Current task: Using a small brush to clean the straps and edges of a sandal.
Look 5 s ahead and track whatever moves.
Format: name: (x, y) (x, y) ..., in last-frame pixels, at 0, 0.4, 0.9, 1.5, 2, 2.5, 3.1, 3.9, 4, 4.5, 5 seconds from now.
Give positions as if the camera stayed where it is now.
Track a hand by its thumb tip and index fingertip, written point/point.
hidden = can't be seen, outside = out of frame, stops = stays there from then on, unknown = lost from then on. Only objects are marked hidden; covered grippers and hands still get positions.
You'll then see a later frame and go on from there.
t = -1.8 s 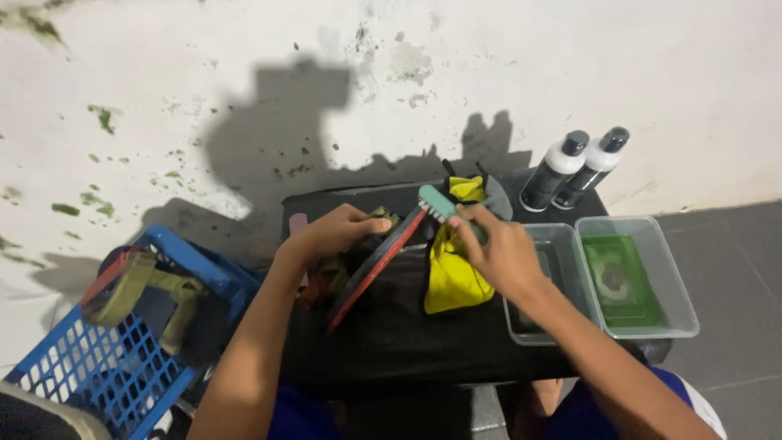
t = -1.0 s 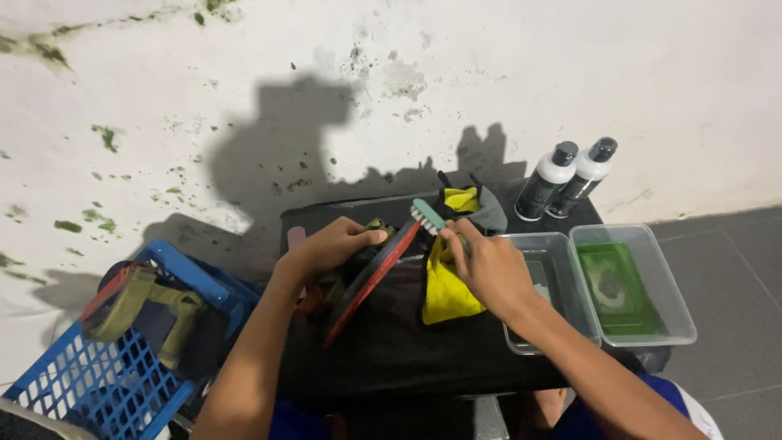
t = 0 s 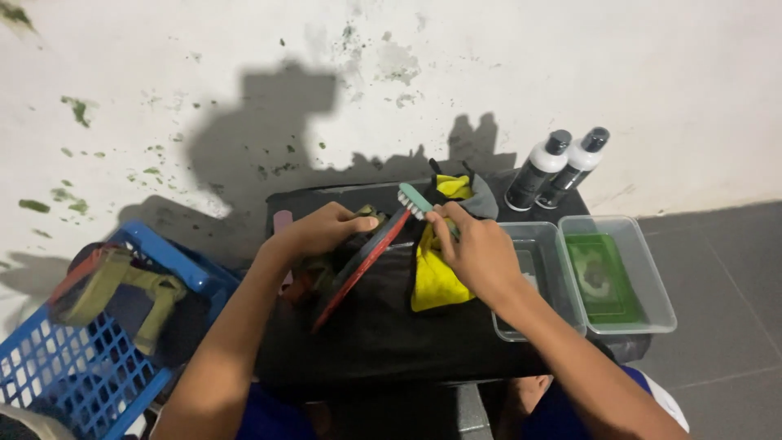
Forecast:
right hand: (433, 220)/(437, 227) (430, 227)/(439, 228) (434, 211)/(441, 219) (435, 217)/(439, 226) (426, 225)/(434, 236) (427, 216)/(435, 224) (430, 224)/(430, 217) (442, 213)/(451, 220) (448, 208)/(451, 216) (442, 210)/(445, 219) (431, 220)/(441, 225)

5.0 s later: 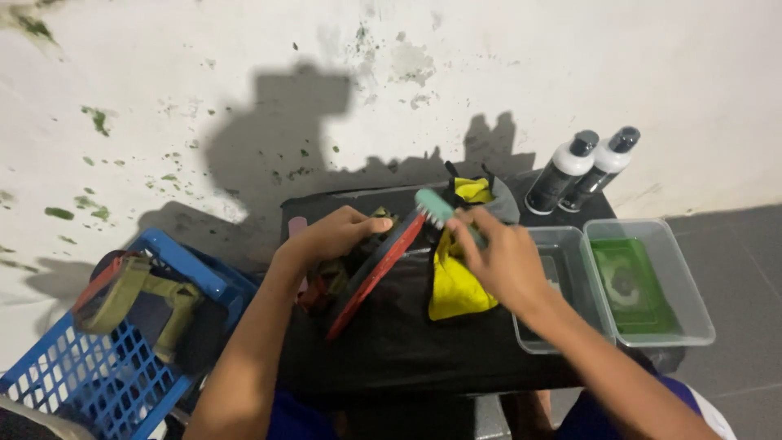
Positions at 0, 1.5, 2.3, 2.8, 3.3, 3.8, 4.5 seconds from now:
small teal brush: (448, 218) (439, 223) (422, 239) (420, 249) (422, 243) (427, 238) (397, 275)
right hand: (450, 227)/(461, 232) (446, 236)/(450, 227) (431, 253)/(427, 235) (428, 270)/(422, 252) (429, 262)/(430, 245) (434, 260)/(435, 246) (405, 289)/(400, 270)

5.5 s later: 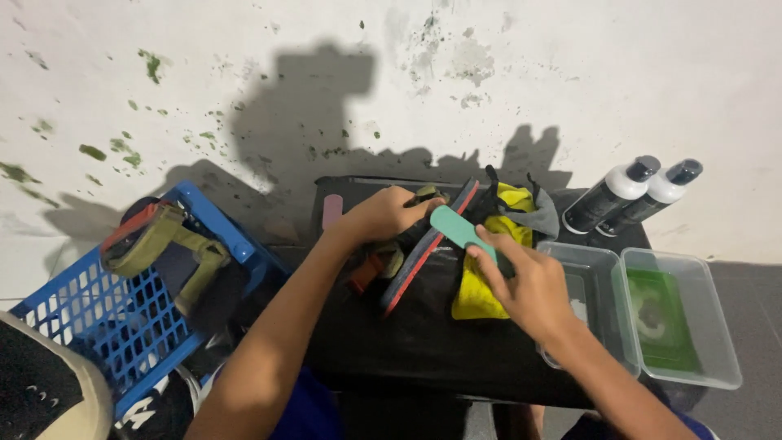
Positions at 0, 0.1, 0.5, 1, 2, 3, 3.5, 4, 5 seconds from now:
small teal brush: (466, 238) (449, 255) (436, 276) (419, 299) (417, 308) (469, 244) (482, 230) (474, 236) (475, 239)
left hand: (441, 202)/(415, 228) (443, 201)/(413, 222) (446, 202)/(397, 208) (445, 202)/(397, 208) (446, 203)/(397, 209) (447, 203)/(399, 207) (448, 209)/(406, 213) (437, 207)/(417, 212) (452, 203)/(410, 217)
right hand: (479, 256)/(479, 240) (459, 279)/(458, 263) (447, 295)/(445, 277) (427, 316)/(424, 299) (427, 325)/(421, 308) (479, 260)/(479, 250) (492, 253)/(491, 232) (486, 258)/(482, 240) (487, 254)/(481, 241)

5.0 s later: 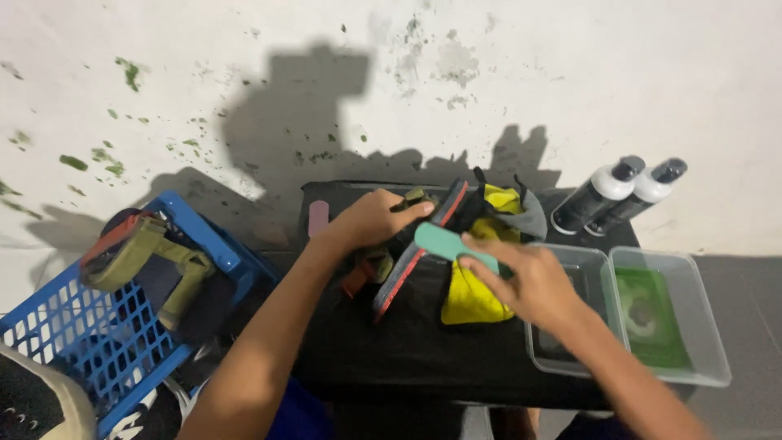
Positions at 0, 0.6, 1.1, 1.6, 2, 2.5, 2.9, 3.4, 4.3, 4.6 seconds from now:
small teal brush: (456, 249) (485, 210) (490, 202) (480, 212) (471, 210) (486, 198) (479, 201) (461, 227) (452, 242) (419, 289)
left hand: (433, 212)/(391, 228) (432, 212)/(382, 214) (401, 220)/(423, 217) (415, 220)/(404, 230) (429, 215)/(390, 242) (429, 214)/(384, 236) (429, 214)/(384, 236) (423, 210)/(383, 234) (425, 212)/(384, 237) (421, 213)/(383, 241)
right hand: (468, 265)/(462, 251) (493, 222)/(492, 205) (496, 215)/(498, 204) (483, 224)/(486, 215) (482, 213)/(486, 208) (492, 205)/(494, 200) (482, 212)/(485, 209) (470, 244)/(474, 229) (463, 261)/(464, 253) (434, 308)/(431, 296)

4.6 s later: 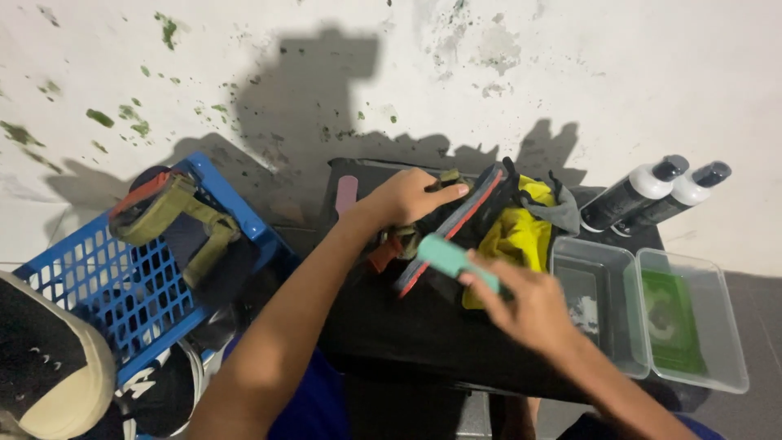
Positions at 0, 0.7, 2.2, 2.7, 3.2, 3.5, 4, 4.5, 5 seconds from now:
sandal with olive and red straps: (436, 229) (443, 233) (450, 174) (472, 178) (454, 180) (451, 167) (453, 188) (465, 198) (459, 201)
small teal brush: (457, 263) (460, 289) (540, 220) (550, 228) (545, 218) (544, 217) (546, 206) (560, 201) (545, 223)
left hand: (464, 189)/(422, 213) (460, 201)/(421, 224) (475, 157)/(393, 148) (489, 173)/(453, 165) (504, 187)/(477, 182) (488, 175)/(463, 167) (483, 181)/(460, 180) (504, 197)/(479, 197) (485, 178)/(448, 184)
right hand: (470, 282)/(468, 271) (471, 307)/(469, 294) (547, 240)/(530, 251) (553, 242)/(514, 265) (542, 234)/(516, 271) (546, 230)/(528, 278) (549, 217)/(533, 272) (561, 211)/(542, 273) (540, 231)/(543, 288)

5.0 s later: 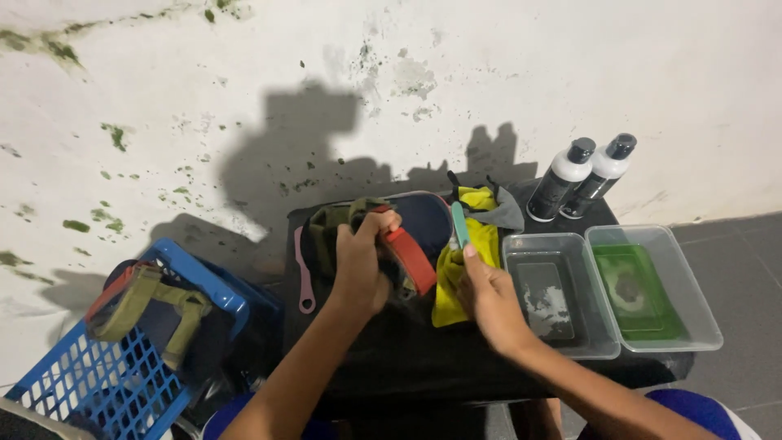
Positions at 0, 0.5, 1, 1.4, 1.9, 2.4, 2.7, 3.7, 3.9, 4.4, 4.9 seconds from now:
sandal with olive and red straps: (380, 235) (386, 239) (385, 238) (379, 233) (386, 231) (400, 234) (392, 233) (366, 223) (369, 213) (354, 211) (376, 228)
small teal brush: (462, 236) (468, 213) (472, 246) (474, 253) (557, 287) (513, 253) (482, 234) (454, 232) (459, 234) (462, 234) (464, 231)
left hand: (395, 209)/(368, 221) (410, 221)/(388, 231) (409, 215)/(376, 231) (395, 215)/(368, 219) (397, 217)/(372, 225) (420, 233)/(385, 227) (415, 233)/(395, 228) (406, 239)/(385, 223) (406, 242)/(386, 214) (378, 221)/(356, 207) (386, 223)/(362, 212)
right hand: (460, 244)/(475, 298) (473, 222)/(484, 282) (474, 261)/(494, 306) (482, 264)/(500, 311) (556, 297)/(579, 316) (526, 268)/(533, 308) (494, 247)/(511, 293) (463, 240)/(487, 289) (470, 242)/(498, 289) stops

